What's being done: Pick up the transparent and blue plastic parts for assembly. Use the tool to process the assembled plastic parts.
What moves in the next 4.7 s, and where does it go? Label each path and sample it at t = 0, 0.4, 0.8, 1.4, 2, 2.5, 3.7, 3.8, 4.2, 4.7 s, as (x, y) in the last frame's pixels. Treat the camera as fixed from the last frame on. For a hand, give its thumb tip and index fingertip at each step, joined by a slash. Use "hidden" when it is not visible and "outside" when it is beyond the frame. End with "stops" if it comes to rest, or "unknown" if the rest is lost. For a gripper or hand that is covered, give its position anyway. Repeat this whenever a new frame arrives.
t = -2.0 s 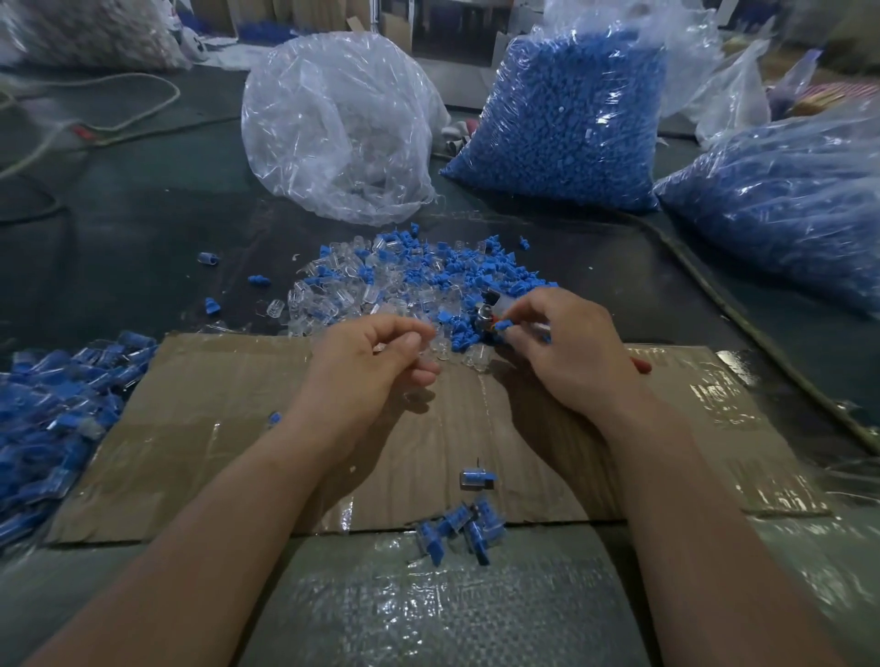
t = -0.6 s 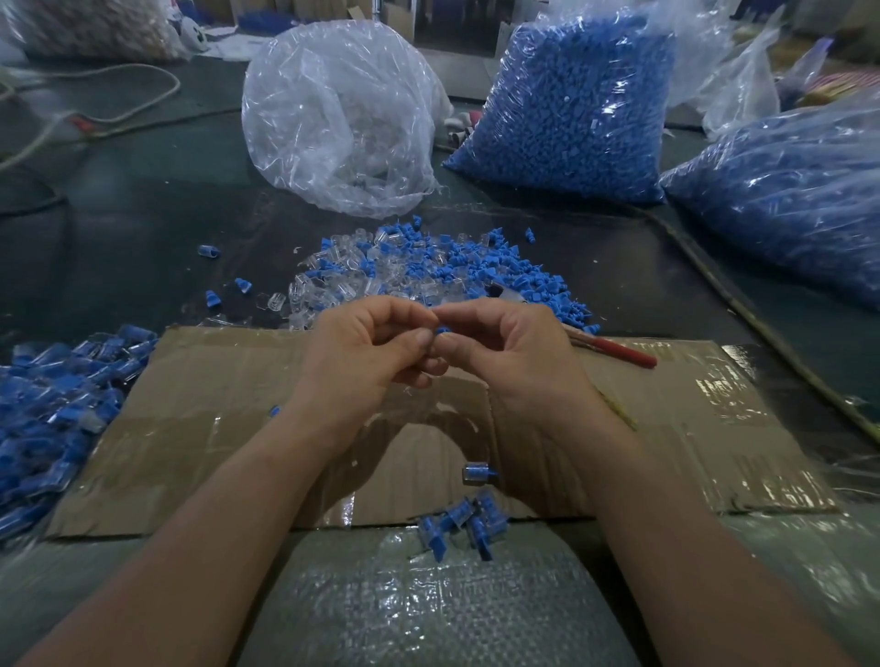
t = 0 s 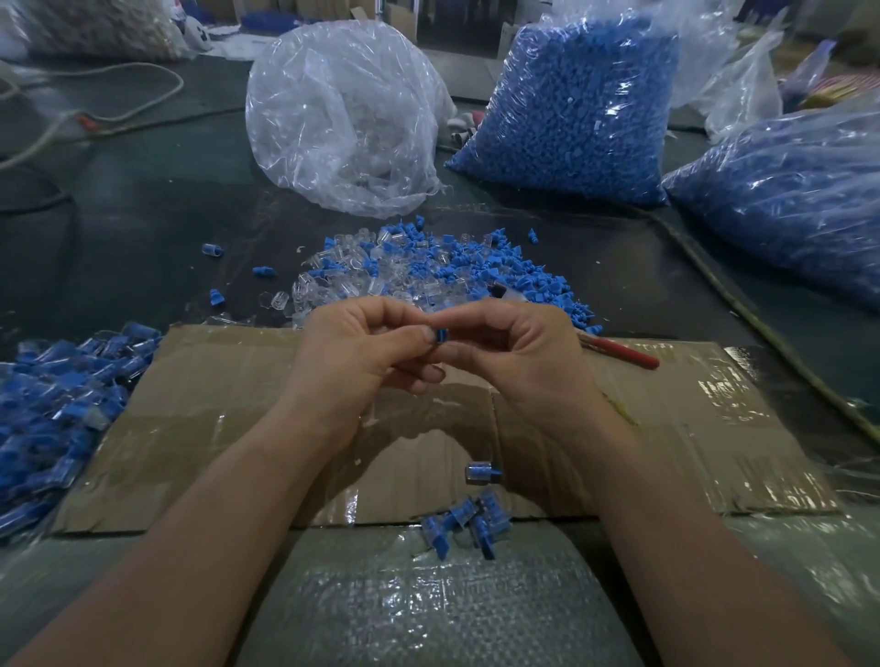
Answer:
pliers with red and yellow handles: (584, 340) (584, 340) (584, 340) (584, 340) (539, 332) (536, 330) (470, 321) stops
small blue plastic insert: (440, 334) (448, 329) (447, 328) (441, 338) (440, 331) (430, 328) (404, 291) stops
small transparent plastic shell: (430, 336) (437, 331) (436, 331) (433, 338) (431, 333) (422, 332) (400, 298) stops
left hand: (437, 339)/(432, 332) (438, 350)/(445, 329) (440, 347)/(438, 328) (437, 347)/(436, 338) (433, 339)/(431, 333) (424, 340)/(425, 331) (402, 298)/(402, 291) (402, 296)/(402, 292) (399, 301)/(400, 298) (395, 299)/(396, 294)
right hand: (432, 356)/(424, 316) (440, 345)/(436, 295) (446, 340)/(440, 288) (439, 351)/(430, 300) (518, 374)/(560, 321) (534, 365)/(548, 330) (488, 359)/(478, 326) (489, 357)/(470, 324) (492, 360)/(478, 336) (482, 353)/(467, 313)

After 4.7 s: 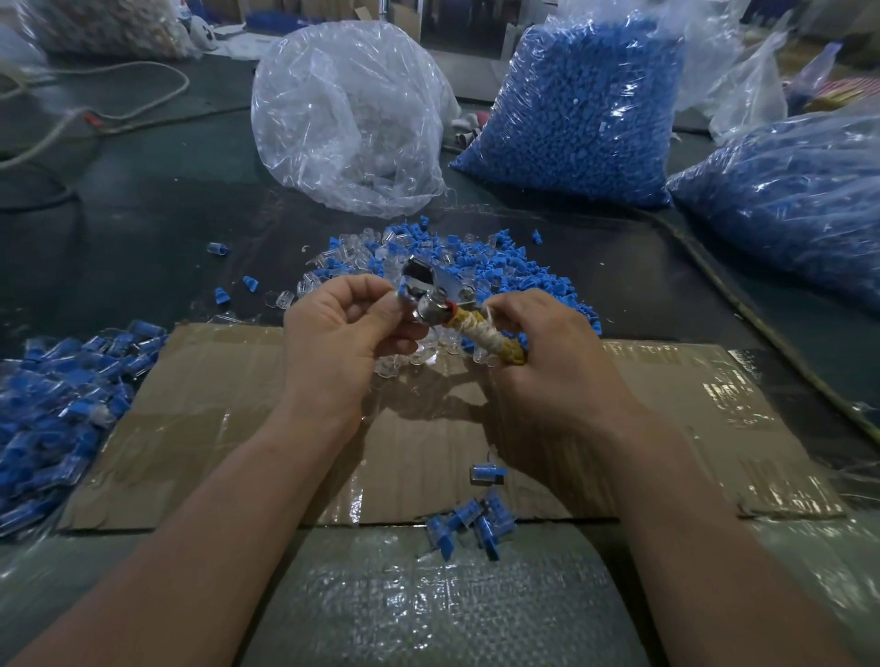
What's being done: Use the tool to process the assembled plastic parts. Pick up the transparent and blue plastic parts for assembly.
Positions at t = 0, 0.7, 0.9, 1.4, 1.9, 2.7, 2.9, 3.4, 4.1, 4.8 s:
pliers with red and yellow handles: (474, 322) (546, 301) (547, 311) (550, 330) (605, 347) stops
small blue plastic insert: (403, 292) (483, 417) (475, 479) stops
small transparent plastic shell: (399, 298) (474, 411) (478, 490) stops
small blue plastic insert: hidden hidden hidden hidden hidden hidden (449, 354) hidden hidden (447, 331)
small transparent plastic shell: hidden hidden hidden hidden (401, 332) (413, 334) (427, 344) (438, 353) (427, 323) (437, 335)
left hand: (400, 299)/(401, 294) (485, 412)/(474, 402) (499, 456)/(498, 450) (430, 336)/(427, 339) (410, 325)/(410, 311) (419, 335)/(420, 317) (438, 349)/(439, 319) (453, 360)/(462, 330) (423, 334)/(433, 308) (445, 349)/(450, 322)
right hand: (486, 354)/(471, 313) (522, 334)/(565, 292) (522, 339)/(565, 312) (516, 353)/(566, 321) (480, 322)/(498, 284) (443, 350)/(428, 327) (447, 352)/(430, 332) (442, 359)/(428, 337) (461, 329)/(459, 306) (445, 334)/(451, 326)

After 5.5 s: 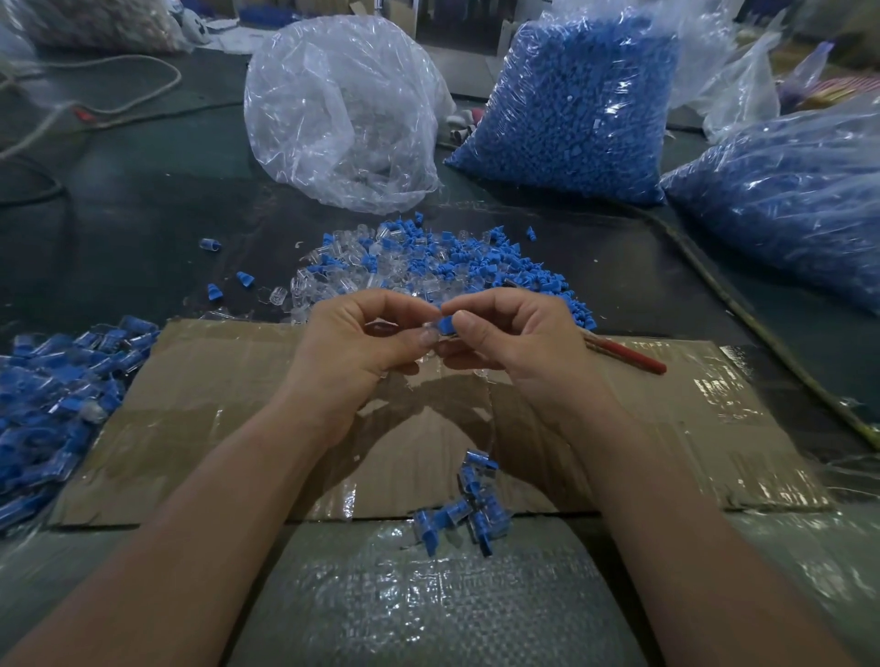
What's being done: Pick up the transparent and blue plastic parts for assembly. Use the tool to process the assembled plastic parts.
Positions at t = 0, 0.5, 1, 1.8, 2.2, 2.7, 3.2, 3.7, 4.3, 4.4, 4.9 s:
pliers with red and yellow handles: (591, 341) (591, 341) (591, 341) (591, 341) (591, 341) (547, 339) (546, 331) (563, 274) (459, 308) (456, 313) (459, 319)
small blue plastic insert: (445, 326) (441, 326) (436, 331) (443, 335) (440, 338) (434, 329) (434, 328) (411, 302) (395, 283) stops
small transparent plastic shell: (430, 330) (434, 330) (427, 333) (434, 336) (431, 338) (425, 331) (425, 330) (403, 307) (388, 290) stops
left hand: (445, 340)/(446, 324) (445, 341)/(451, 332) (430, 341)/(431, 334) (437, 349)/(440, 340) (436, 350)/(438, 345) (427, 346)/(426, 340) (425, 344)/(423, 335) (407, 314)/(401, 306) (389, 292)/(389, 282) (388, 291)/(388, 282) (394, 293)/(394, 286)
right hand: (448, 325)/(438, 312) (438, 335)/(432, 316) (423, 352)/(415, 317) (436, 348)/(433, 297) (429, 355)/(421, 312) (521, 319)/(567, 287) (526, 368)/(567, 332) (569, 329)/(568, 298) (458, 343)/(470, 317) (455, 348)/(466, 318) (456, 357)/(463, 330)

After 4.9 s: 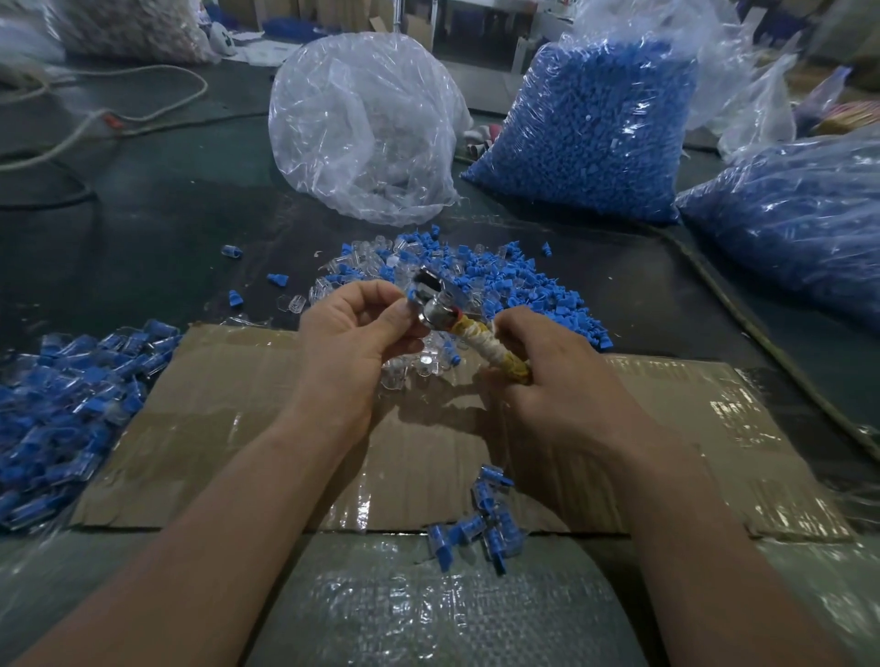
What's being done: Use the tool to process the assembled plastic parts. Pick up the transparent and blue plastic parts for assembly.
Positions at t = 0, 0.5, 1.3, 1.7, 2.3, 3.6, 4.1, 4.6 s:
pliers with red and yellow handles: (478, 336) (476, 337) (551, 309) (567, 324) (560, 343) (623, 362) stops
small blue plastic insert: (411, 296) (409, 298) (471, 373) (507, 478) (520, 493) stops
small transparent plastic shell: (407, 303) (406, 305) (464, 363) (498, 471) (504, 489) stops
small blue plastic insert: hidden hidden hidden hidden hidden hidden (509, 317) (467, 325)
small transparent plastic shell: hidden hidden hidden hidden (404, 347) (424, 320) (429, 311) (446, 326)
left hand: (413, 306)/(414, 300) (414, 304)/(411, 302) (461, 364)/(465, 364) (511, 457)/(510, 451) (420, 346)/(420, 325) (431, 323)/(435, 313) (423, 317)/(441, 290) (446, 332)/(461, 314)
right hand: (472, 372)/(480, 345) (479, 366)/(468, 334) (533, 336)/(561, 297) (547, 358)/(590, 317) (531, 374)/(580, 333) (498, 340)/(492, 328) (513, 311)/(505, 319) (475, 328)/(475, 332)

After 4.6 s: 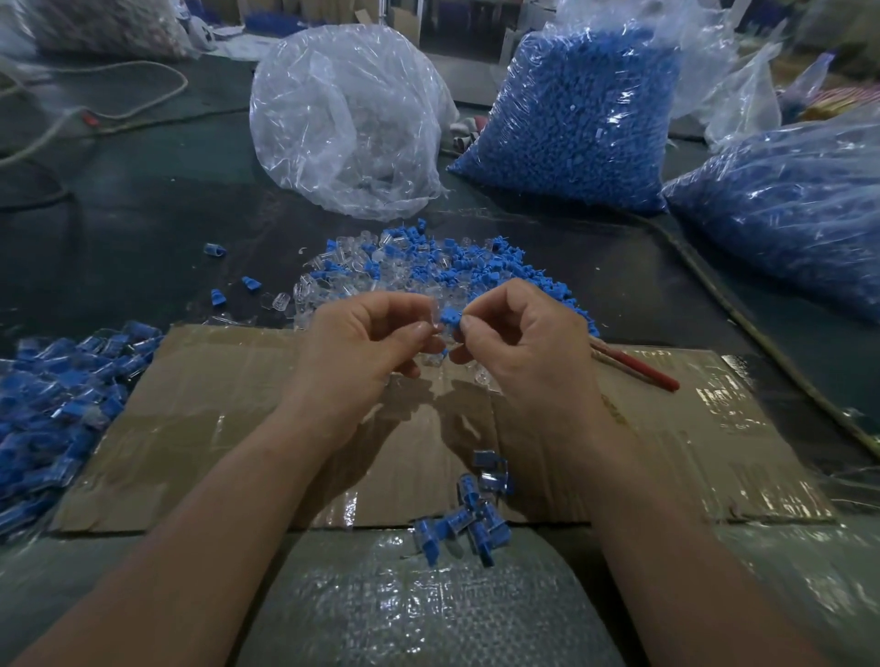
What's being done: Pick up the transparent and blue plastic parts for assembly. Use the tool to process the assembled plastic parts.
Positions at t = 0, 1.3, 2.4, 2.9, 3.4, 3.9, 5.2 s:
small blue plastic insert: (451, 318) (459, 322) (443, 344) (444, 348) (445, 339) (445, 339) (438, 333)
small transparent plastic shell: (430, 319) (424, 311) (434, 344) (437, 348) (434, 340) (436, 342) (430, 334)
left hand: (431, 326)/(445, 307) (412, 320)/(438, 301) (439, 358)/(436, 344) (442, 361)/(440, 349) (432, 359)/(438, 342) (435, 362)/(439, 345) (432, 342)/(429, 333)
right hand: (460, 321)/(459, 325) (457, 321)/(449, 306) (433, 363)/(424, 331) (434, 365)/(426, 317) (439, 354)/(435, 306) (447, 346)/(441, 299) (526, 325)/(565, 278)

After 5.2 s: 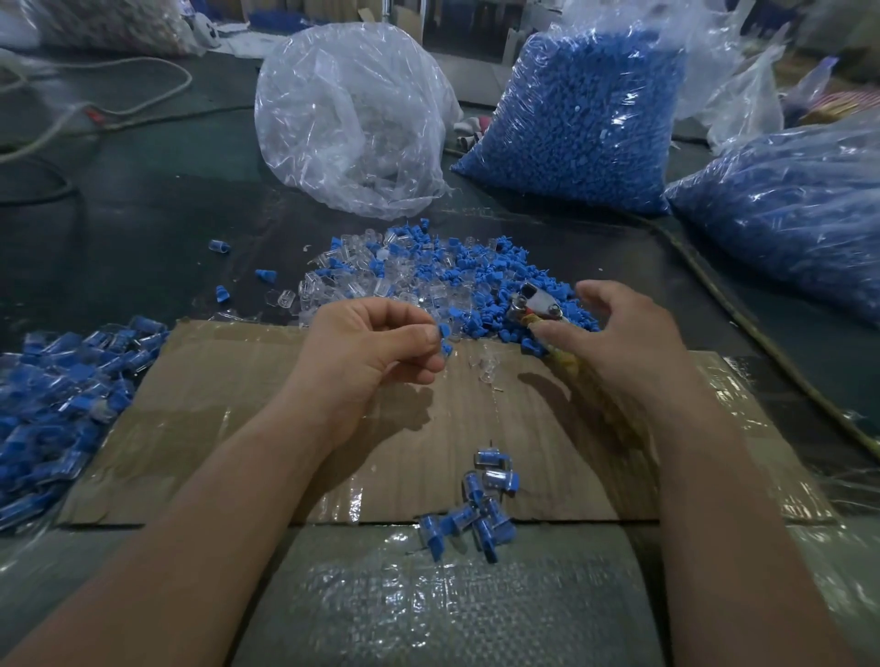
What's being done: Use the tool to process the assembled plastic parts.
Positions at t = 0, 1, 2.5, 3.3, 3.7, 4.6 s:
pliers with red and yellow handles: (561, 344) (524, 307) (483, 335) (491, 332) (535, 321) (538, 341)
small blue plastic insert: (444, 331) (417, 301) (409, 298) (406, 296) (423, 306) (465, 351)
small transparent plastic shell: (436, 333) (412, 308) (405, 305) (402, 302) (415, 315) (453, 348)
left hand: (439, 341)/(435, 331) (414, 311)/(412, 303) (408, 305)/(408, 301) (401, 304)/(402, 299) (410, 317)/(414, 303) (443, 352)/(453, 339)
right hand: (530, 325)/(569, 278) (526, 328)/(522, 292) (478, 356)/(487, 346) (492, 354)/(482, 326) (521, 346)/(541, 324) (486, 365)/(485, 303)

